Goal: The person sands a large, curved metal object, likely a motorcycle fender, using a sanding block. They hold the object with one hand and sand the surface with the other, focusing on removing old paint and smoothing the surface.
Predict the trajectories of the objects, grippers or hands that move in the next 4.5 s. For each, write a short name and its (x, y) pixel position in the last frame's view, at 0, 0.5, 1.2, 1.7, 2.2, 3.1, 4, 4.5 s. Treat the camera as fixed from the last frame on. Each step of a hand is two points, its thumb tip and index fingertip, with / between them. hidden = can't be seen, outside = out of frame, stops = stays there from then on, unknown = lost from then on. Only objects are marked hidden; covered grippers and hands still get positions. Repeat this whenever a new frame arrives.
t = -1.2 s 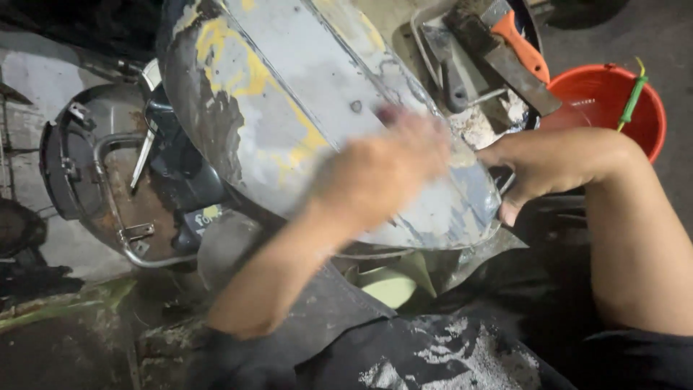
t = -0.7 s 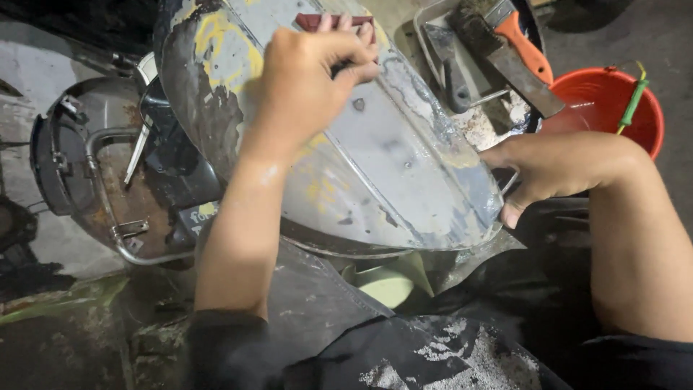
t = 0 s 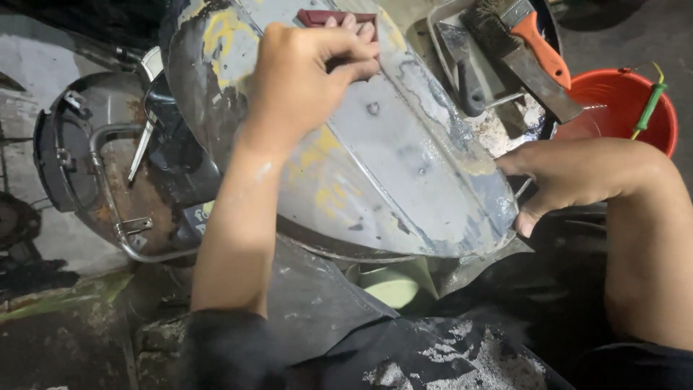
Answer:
dark red sanding block: (334, 19) (385, 60) (423, 106) (494, 201) (454, 148) (430, 150) (450, 178) (467, 200)
left hand: (373, 72)/(382, 71) (414, 110)/(432, 129) (424, 161)/(471, 150) (514, 246)/(509, 236) (490, 203)/(495, 195) (495, 247)/(498, 176) (492, 262)/(501, 221) (488, 278)/(501, 232)
right hand: (525, 233)/(532, 201) (525, 234)/(513, 208) (521, 236)/(523, 204) (520, 239)/(515, 210) (520, 250)/(494, 206) (519, 249)/(482, 207) (518, 247)/(494, 214) (518, 248)/(501, 214)

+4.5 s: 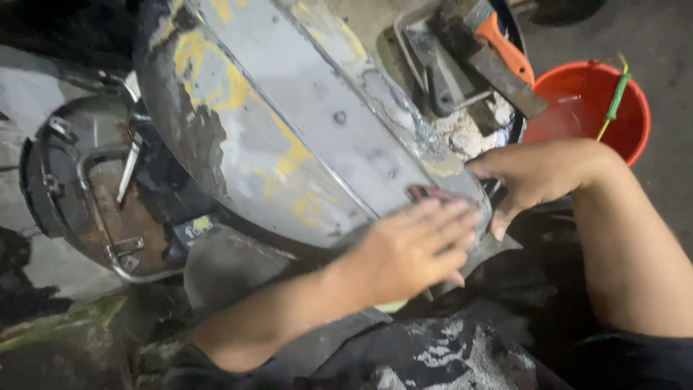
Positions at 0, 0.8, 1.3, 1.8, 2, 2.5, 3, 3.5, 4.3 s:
dark red sanding block: (439, 197) (405, 149) (442, 195) (436, 194) (417, 158) (456, 216) (439, 199) (418, 163) (459, 215)
left hand: (463, 272)/(473, 226) (445, 233)/(455, 199) (455, 272)/(468, 243) (458, 273)/(466, 238) (436, 211)/(453, 216) (469, 244)/(466, 256) (466, 235)/(473, 224) (449, 215)/(467, 210) (474, 249)/(481, 250)
right hand: (495, 241)/(478, 208) (494, 240)/(470, 212) (496, 244)/(461, 215) (497, 241)/(478, 208) (496, 242)/(472, 208) (497, 242)/(471, 212) (499, 240)/(467, 209) (499, 240)/(470, 205) (499, 240)/(481, 203)

